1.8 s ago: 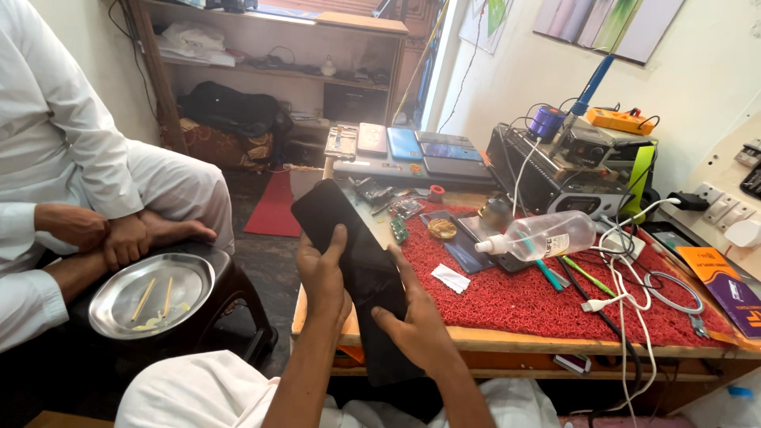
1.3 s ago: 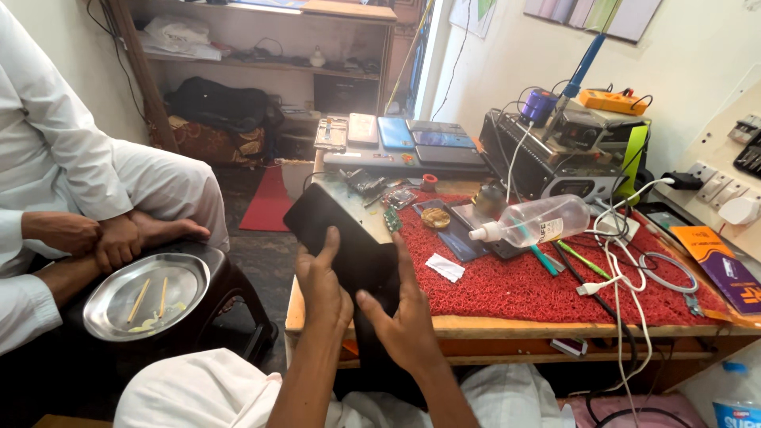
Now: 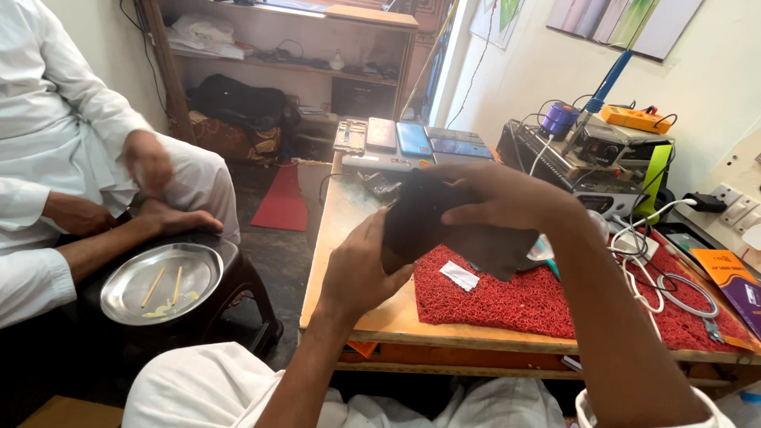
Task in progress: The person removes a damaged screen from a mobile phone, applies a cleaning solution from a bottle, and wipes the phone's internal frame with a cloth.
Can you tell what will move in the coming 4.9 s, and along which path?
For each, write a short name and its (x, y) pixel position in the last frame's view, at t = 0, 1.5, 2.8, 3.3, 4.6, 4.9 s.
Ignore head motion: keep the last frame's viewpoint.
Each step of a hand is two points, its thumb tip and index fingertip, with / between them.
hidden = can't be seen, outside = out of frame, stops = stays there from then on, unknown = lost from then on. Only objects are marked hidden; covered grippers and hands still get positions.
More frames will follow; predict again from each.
phone screen panel with orange flex cable: (414, 220) (427, 266) (430, 271) (430, 270) (427, 271) (423, 271)
phone body with grey inner frame: (416, 224) (440, 266) stops
thin dark grey sheet: (493, 247) (470, 227) stops
left hand: (415, 267)/(382, 208) (440, 312)/(437, 245) (440, 323)/(439, 252) (439, 321)/(429, 241) (435, 319)/(423, 250) (432, 316)/(420, 251)
right hand: (449, 220)/(426, 171) (434, 298)/(443, 221) (442, 297)/(449, 220) (442, 296)/(449, 219) (438, 298)/(446, 217) (432, 301)/(443, 224)

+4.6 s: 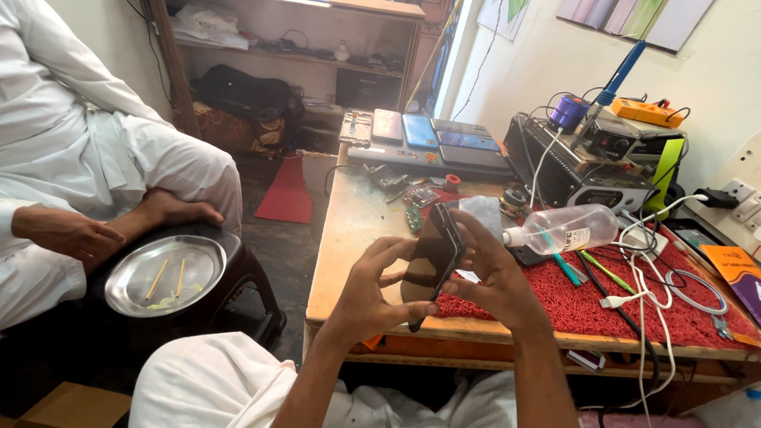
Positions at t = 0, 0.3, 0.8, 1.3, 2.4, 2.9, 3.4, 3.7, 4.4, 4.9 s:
phone screen panel with orange flex cable: (429, 264) (426, 264) (426, 260) (423, 258) (392, 234) (375, 230) (358, 234) (354, 236) (345, 238) (354, 235)
phone body with grey inner frame: (445, 262) (442, 260) (442, 256) (442, 251) (459, 245) (464, 243) (470, 243) (472, 244) stops
left hand: (438, 312)/(425, 242) (435, 309)/(423, 244) (436, 305)/(424, 239) (433, 301)/(421, 237) (417, 279)/(394, 219) (402, 275)/(379, 221) (390, 272)/(366, 221) (387, 274)/(362, 222) (370, 260)/(354, 220) (342, 240)/(361, 220)
right hand: (440, 291)/(449, 210) (434, 294)/(446, 217) (432, 290)/(452, 214) (434, 286)/(453, 213) (471, 258)/(499, 203) (478, 256)/(505, 205) (489, 254)/(507, 212) (493, 257)/(515, 214) (495, 259)/(503, 230) (515, 239)/(483, 220)

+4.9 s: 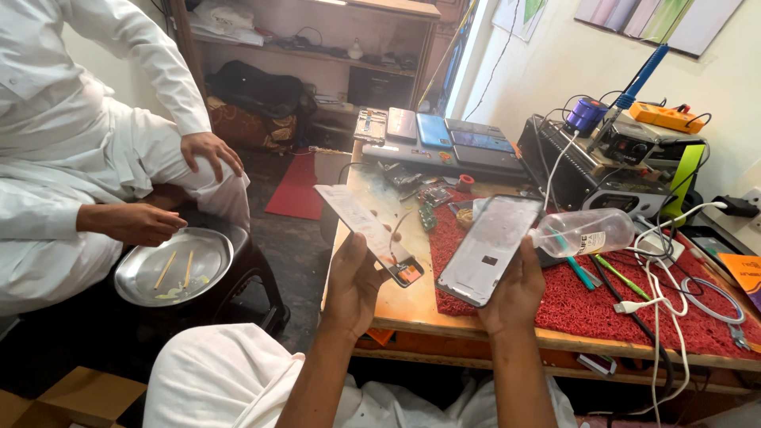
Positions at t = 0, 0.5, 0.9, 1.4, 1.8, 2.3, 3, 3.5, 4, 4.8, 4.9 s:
phone screen panel with orange flex cable: (367, 232) (369, 233) (360, 235) (354, 238) (347, 239) (357, 241) (366, 248) (366, 248) (340, 241) (371, 242) (383, 243)
phone body with grey inner frame: (490, 248) (456, 191) (422, 200) (424, 186) (430, 218) (427, 230) (427, 230) (427, 230) (427, 230) (463, 240) (490, 235)
thin dark grey sheet: (480, 207) (480, 207) (480, 207) (480, 207) (480, 207) (480, 229) (539, 187) (522, 202) (398, 220) (441, 208) (464, 202)
left hand: (356, 236)/(375, 217) (354, 230)/(390, 222) (355, 232)/(392, 227) (352, 232)/(392, 226) (352, 234)/(390, 227) (353, 231)/(395, 227) (352, 232)/(391, 226) (350, 231)/(391, 224) (336, 230)/(383, 221) (356, 231)/(375, 227) (370, 222)/(382, 223)
right hand: (530, 240)/(497, 220) (437, 199)/(458, 180) (411, 219)/(433, 201) (413, 201)/(436, 179) (432, 199)/(429, 198) (524, 236)/(524, 222) (576, 194)/(577, 183) (539, 238)/(549, 212) (410, 243)/(458, 209) (471, 234)/(484, 196) (498, 233)/(512, 200)

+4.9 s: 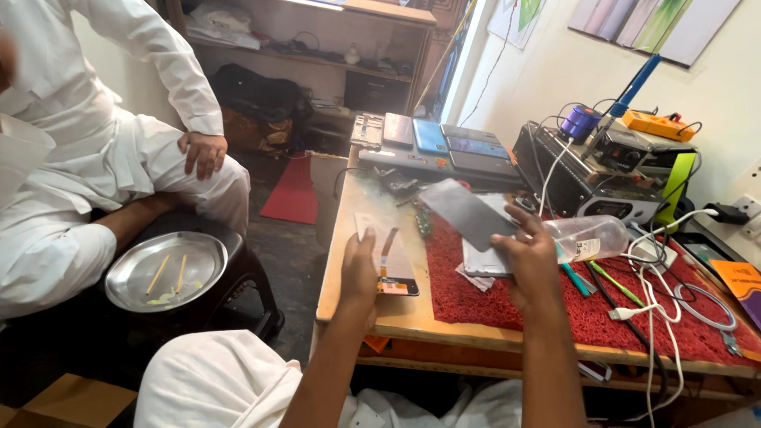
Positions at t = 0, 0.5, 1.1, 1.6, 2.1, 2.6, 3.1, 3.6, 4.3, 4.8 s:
phone screen panel with orange flex cable: (386, 253) (415, 278) stops
phone body with grey inner frame: (487, 244) (420, 248) (377, 255) (383, 256) (390, 256) (389, 255) (388, 255) (392, 257) (388, 264) (397, 281)
thin dark grey sheet: (465, 214) (389, 218) (348, 229) (352, 234) (353, 234) (353, 234) (352, 233) (354, 232) (362, 234) (377, 233)
clear plastic spray bottle: (580, 239) (580, 239) (585, 242) (598, 232) (732, 222) outside (737, 248) (757, 246) stops
left hand: (369, 229)/(380, 230) (385, 226)/(387, 256) (364, 241)/(365, 233) (365, 248)/(360, 234) (369, 248)/(364, 233) (369, 249)/(361, 232) (367, 248)/(359, 233) (370, 250)/(365, 233) (375, 252)/(370, 229) (396, 260)/(383, 235)
right hand: (495, 241)/(509, 209) (417, 249)/(431, 215) (499, 250)/(489, 228) (561, 243)/(557, 229) outside outside outside (665, 224)/(657, 220) (568, 236)/(565, 232) (410, 252)/(411, 250)

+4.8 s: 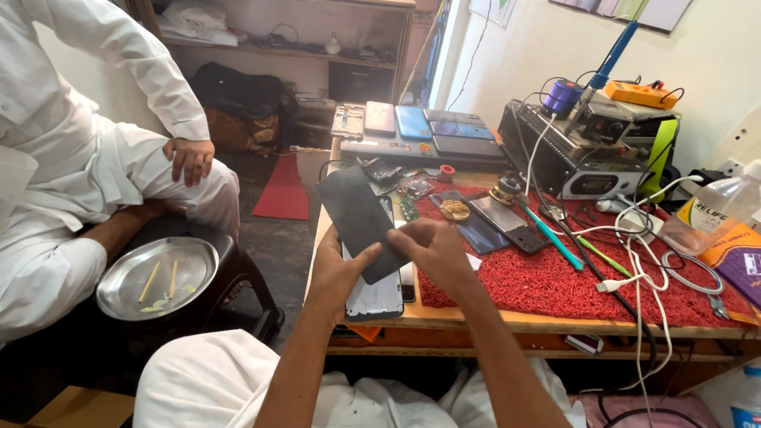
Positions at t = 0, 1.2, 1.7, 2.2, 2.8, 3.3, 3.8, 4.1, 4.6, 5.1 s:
phone body with grey inner frame: (372, 267) (351, 238) (369, 237) (378, 238) (387, 240) (395, 239) (392, 240) (386, 239) (380, 237) (393, 240)
thin dark grey sheet: (363, 222) (425, 224) stops
left hand: (380, 247)/(366, 223) (326, 220)/(362, 214) (333, 221)/(378, 208) (345, 222)/(389, 212) (354, 224)/(402, 213) (367, 228)/(411, 221) (360, 232)/(406, 219) (349, 233)/(401, 216) (343, 236)/(392, 209) (361, 239)/(408, 221)
right hand: (395, 238)/(396, 237) (463, 226)/(470, 202) (392, 287)/(398, 280) (376, 315)/(376, 306) (420, 298)/(421, 294) (416, 294)/(416, 291) (418, 293)/(419, 291) (418, 294)/(419, 291) (411, 300)/(408, 293) (415, 298)/(412, 290)

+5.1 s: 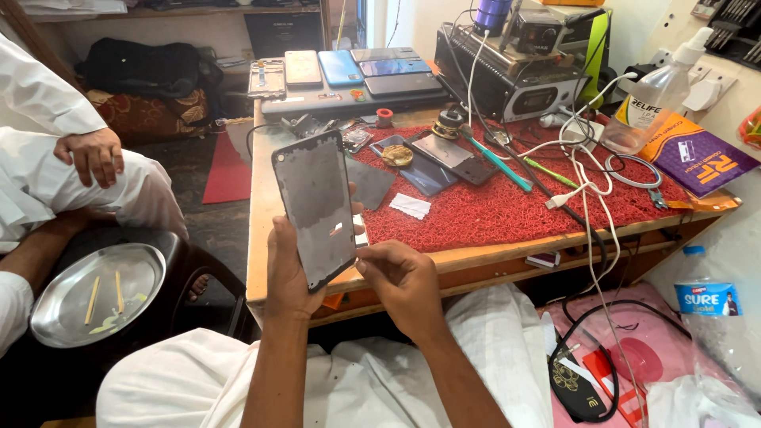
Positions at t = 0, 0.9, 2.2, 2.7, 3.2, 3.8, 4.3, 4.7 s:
phone body with grey inner frame: (316, 209) (316, 210) (301, 205) (300, 204) (305, 206) (303, 204) (298, 206) (293, 208)
left hand: (274, 217)/(333, 184) (275, 223)/(332, 188) (256, 212)/(316, 177) (260, 212)/(315, 177) (262, 213)/(316, 179) (262, 211)/(314, 177) (253, 214)/(312, 176) (247, 220)/(305, 177)
right hand: (360, 265)/(356, 257) (357, 261)/(351, 255) (336, 278)/(333, 272) (340, 280)/(335, 267) (345, 269)/(343, 265) (337, 281)/(334, 274) (327, 296)/(326, 289) (330, 294)/(329, 289)

